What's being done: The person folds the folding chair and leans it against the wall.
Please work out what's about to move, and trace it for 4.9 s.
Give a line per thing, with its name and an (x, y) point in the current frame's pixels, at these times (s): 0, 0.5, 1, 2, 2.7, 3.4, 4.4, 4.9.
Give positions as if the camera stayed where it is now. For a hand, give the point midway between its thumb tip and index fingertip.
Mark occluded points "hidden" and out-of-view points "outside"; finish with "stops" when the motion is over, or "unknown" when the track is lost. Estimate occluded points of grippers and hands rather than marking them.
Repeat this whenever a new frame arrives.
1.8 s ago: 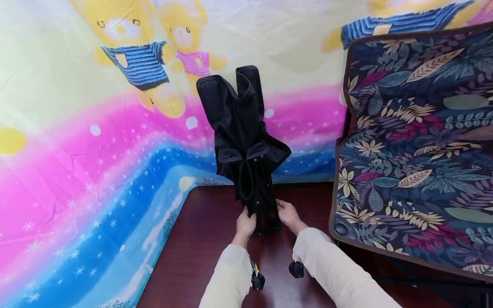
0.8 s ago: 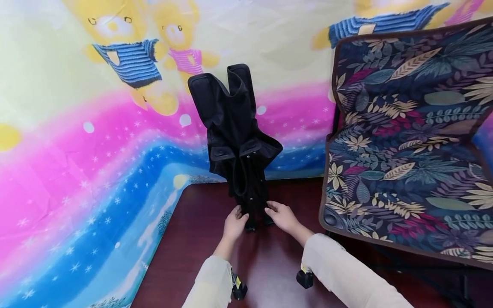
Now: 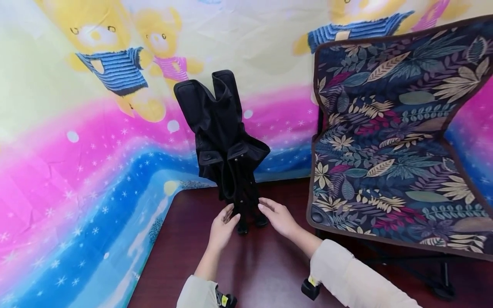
left hand: (238, 209) (243, 204) (252, 203) (278, 201) (300, 204) (320, 212) (331, 220) (331, 223)
right hand: (261, 202) (262, 203) (266, 202) (293, 203) (327, 201) (360, 204) (410, 219) (431, 221)

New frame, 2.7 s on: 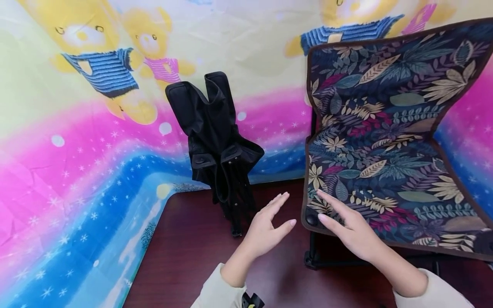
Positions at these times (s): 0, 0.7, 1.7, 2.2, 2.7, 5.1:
left hand: (294, 206) (314, 214) (325, 222) (326, 225) (326, 226) (319, 224)
right hand: (321, 203) (354, 205) (403, 219) (423, 221) (439, 222) (484, 244)

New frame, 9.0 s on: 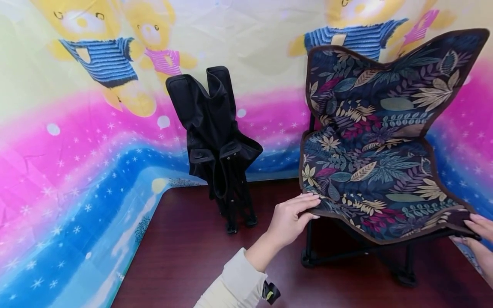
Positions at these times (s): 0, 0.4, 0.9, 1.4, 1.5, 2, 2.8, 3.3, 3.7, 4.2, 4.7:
leaf-patterned folding chair: (373, 159) (373, 158) (373, 157) (371, 155) (370, 155) (369, 156) (365, 156) stops
right hand: (473, 225) (470, 222) (471, 215) (469, 218) (467, 217) (459, 212) (445, 200) (439, 196) (436, 195) (434, 196) (427, 192)

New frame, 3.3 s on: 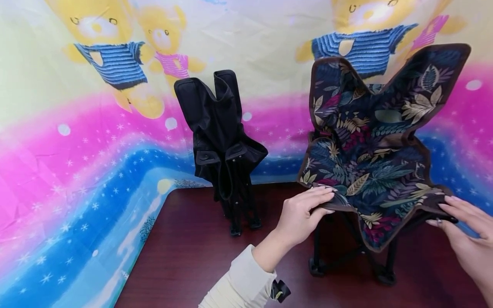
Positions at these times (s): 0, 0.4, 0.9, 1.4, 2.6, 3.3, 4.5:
leaf-patterned folding chair: (367, 163) (366, 162) (366, 163) (364, 162) (354, 162) (350, 163) (346, 163)
left hand: (337, 203) (338, 202) (340, 200) (340, 198) (337, 191) stops
right hand: (445, 204) (442, 203) (440, 205) (433, 200) (397, 193) (385, 190) (371, 188)

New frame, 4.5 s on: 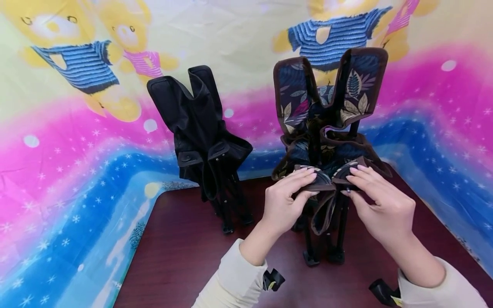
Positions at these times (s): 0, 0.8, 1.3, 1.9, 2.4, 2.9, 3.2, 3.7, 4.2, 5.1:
left hand: (320, 182) (320, 183) (318, 187) (304, 185) (291, 193) (293, 207) (295, 215) (301, 226) (308, 232) (312, 231)
right hand: (352, 181) (352, 182) (359, 186) (375, 190) (375, 200) (359, 215) (358, 221) (354, 226) (351, 229) (349, 231)

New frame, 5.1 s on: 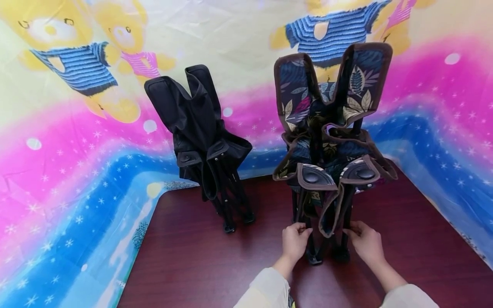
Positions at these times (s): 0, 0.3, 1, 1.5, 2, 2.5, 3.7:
leaf-patterned folding chair: (331, 152) (332, 153) (327, 149) (323, 146) (318, 143) (314, 141) hidden
left hand: (314, 229) (314, 229) (312, 226) (308, 221) (304, 216) (302, 212) unknown
right hand: (351, 228) (350, 228) (347, 225) (343, 220) (338, 215) (335, 211) unknown

